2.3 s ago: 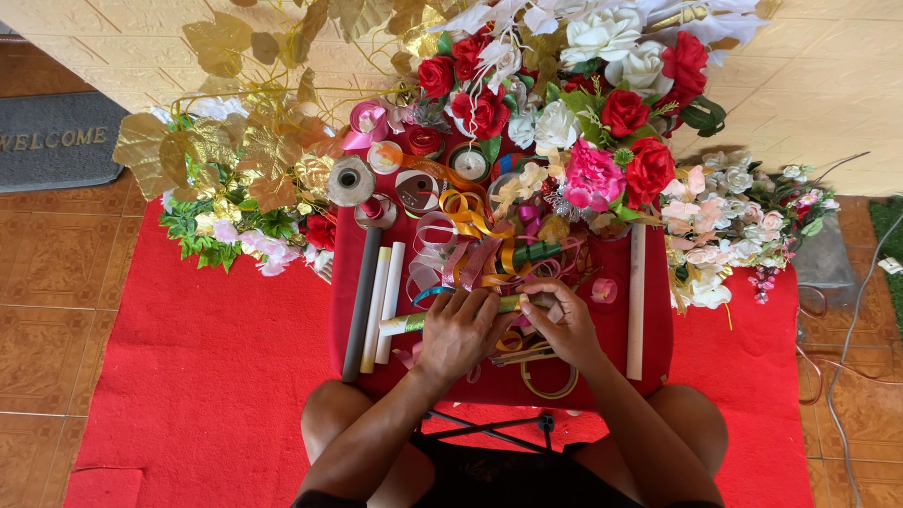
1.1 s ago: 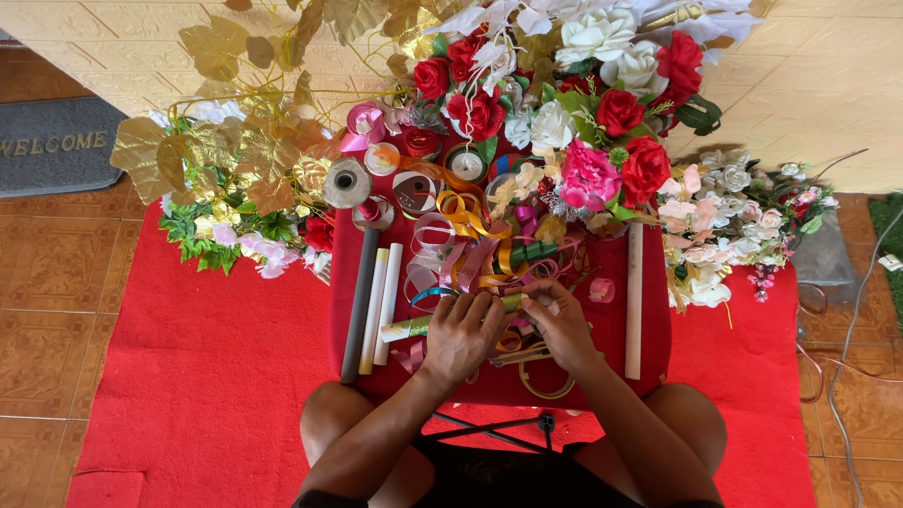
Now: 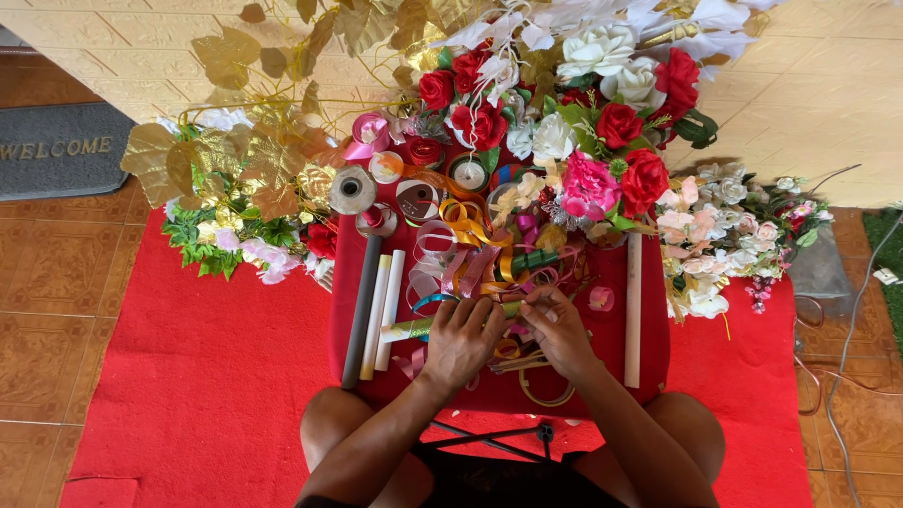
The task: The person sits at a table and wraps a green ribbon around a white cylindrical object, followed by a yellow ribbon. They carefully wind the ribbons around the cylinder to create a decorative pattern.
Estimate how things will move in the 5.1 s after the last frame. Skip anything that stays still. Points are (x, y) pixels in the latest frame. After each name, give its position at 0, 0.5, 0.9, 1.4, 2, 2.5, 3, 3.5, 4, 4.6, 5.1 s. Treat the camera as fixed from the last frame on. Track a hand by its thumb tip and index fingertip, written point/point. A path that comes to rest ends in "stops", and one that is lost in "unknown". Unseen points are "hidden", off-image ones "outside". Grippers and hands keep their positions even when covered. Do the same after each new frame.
white tube wrapped in green ribbon: (453, 320) (452, 320) (453, 320) (461, 317) (466, 318) (472, 317) (475, 322) (474, 315) (476, 317) (479, 309) (487, 307)
yellow satin ribbon: (508, 336) (508, 336) (504, 320) (500, 303) (507, 293) (509, 289) stops
left hand: (503, 313)/(497, 311) (505, 315)/(496, 309) (504, 312)/(483, 301) (482, 279)/(476, 291) (491, 292)/(481, 281) (485, 283)/(489, 287) (497, 297)/(496, 288) (491, 285)/(496, 282) (500, 301)/(496, 287) (502, 297)/(498, 280) (499, 291)/(501, 280)
right hand: (523, 304)/(524, 301) (523, 303)/(521, 283) (499, 331)/(500, 310) (507, 325)/(504, 325) (525, 312)/(521, 318) (532, 305)/(526, 309) stops

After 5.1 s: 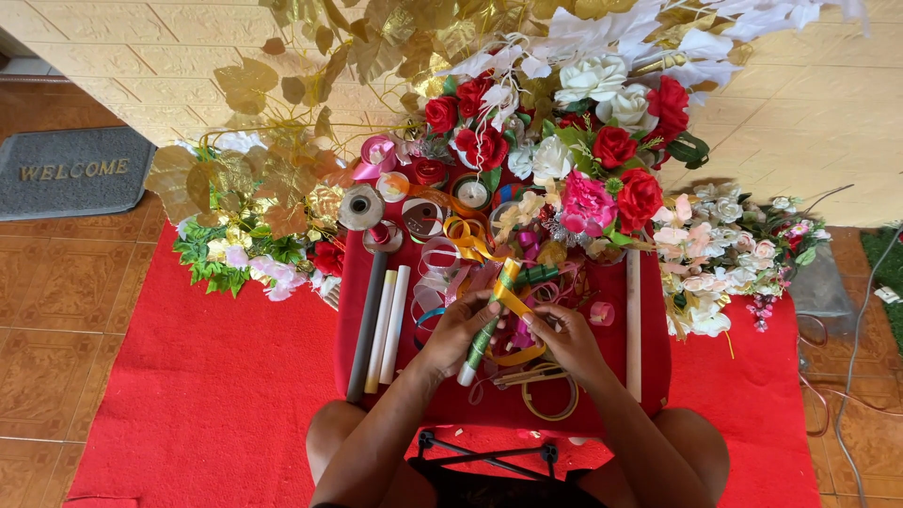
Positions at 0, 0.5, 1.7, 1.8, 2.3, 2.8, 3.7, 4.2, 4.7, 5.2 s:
white tube wrapped in green ribbon: (488, 322) (492, 322) (502, 323) (501, 323) (506, 324) (510, 321) (496, 309) (496, 302) (493, 298) (491, 297)
left hand: (500, 306)/(502, 295) (505, 310)/(505, 302) (521, 322)/(513, 301) (519, 318)/(514, 302) (516, 316)/(515, 306) (514, 315)/(522, 307) (498, 302)/(506, 297) stops

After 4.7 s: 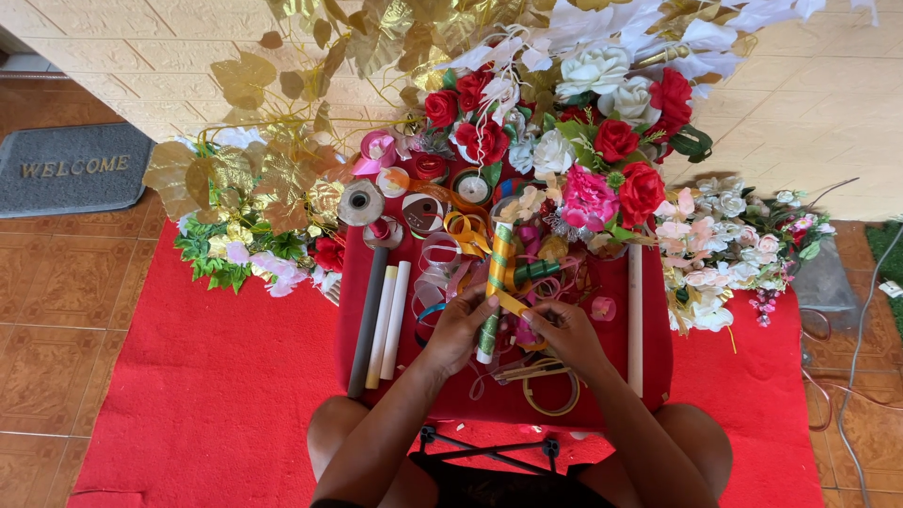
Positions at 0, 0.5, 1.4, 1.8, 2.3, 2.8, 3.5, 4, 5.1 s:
right hand: (526, 311)/(522, 322) (528, 313)/(522, 323) (522, 318)/(517, 323) (519, 319)/(515, 325) (520, 317)/(515, 328) (519, 319)/(514, 329) (517, 321)/(511, 327) (517, 323)/(510, 329) (518, 326)/(515, 339)

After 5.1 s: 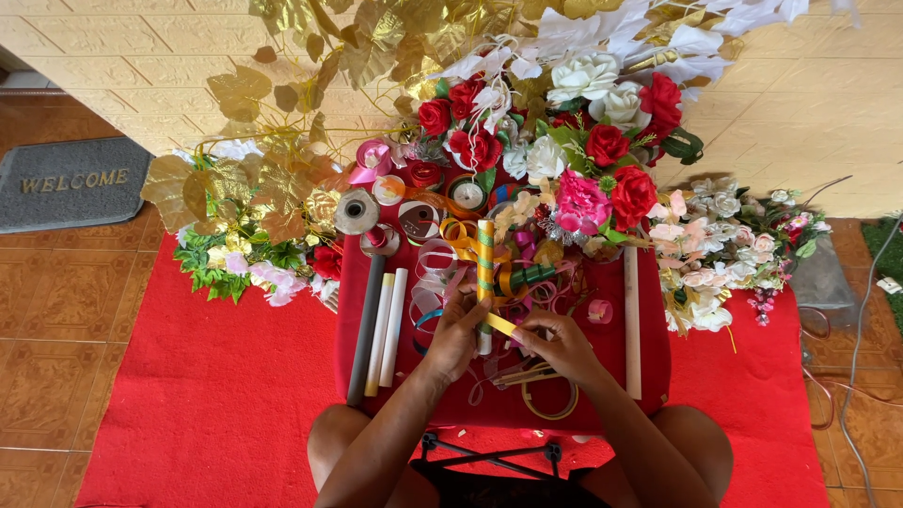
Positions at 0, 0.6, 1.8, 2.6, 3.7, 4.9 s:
white tube wrapped in green ribbon: (485, 288) (491, 289) (492, 299) (481, 307) (478, 308) (474, 325)
yellow satin ribbon: (487, 292) (493, 292) (494, 301) (485, 308) (482, 309) (477, 325)
left hand: (487, 300)/(482, 291) (489, 303)/(500, 293) (502, 317)/(511, 292) (515, 327)/(507, 287) (508, 322)/(504, 304) (510, 332)/(507, 325)
right hand: (515, 331)/(513, 344) (520, 326)/(517, 337) (526, 314)/(530, 319) (530, 316)/(540, 316) (532, 312)/(538, 312) (530, 317)/(534, 309)

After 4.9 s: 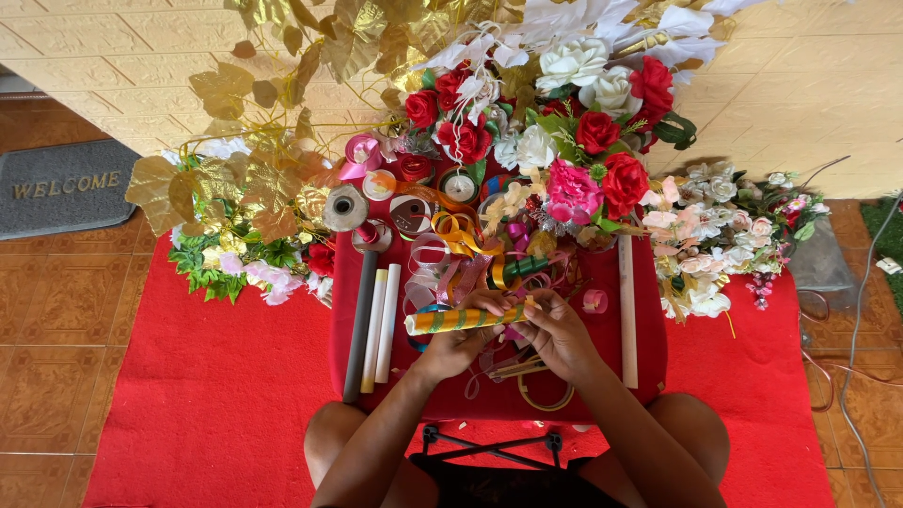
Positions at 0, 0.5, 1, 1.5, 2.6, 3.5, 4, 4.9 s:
white tube wrapped in green ribbon: (470, 317) (469, 316) (466, 320) (464, 328) (462, 304) (468, 287) stops
yellow satin ribbon: (473, 317) (470, 316) (467, 320) (466, 328) (462, 304) (468, 287) stops
left hand: (505, 324)/(502, 317) (514, 334)/(498, 285) (512, 324)/(501, 308) (514, 326)/(502, 311) (506, 323)/(498, 302) (478, 289)/(482, 268) (478, 290)/(482, 271) (471, 288)/(476, 274)
right hand: (527, 308)/(531, 299) (531, 313)/(534, 300) (522, 320)/(530, 304) (527, 311)/(530, 301) (524, 313)/(521, 307) (515, 322)/(501, 312) (513, 329)/(500, 317) (528, 312)/(501, 318)

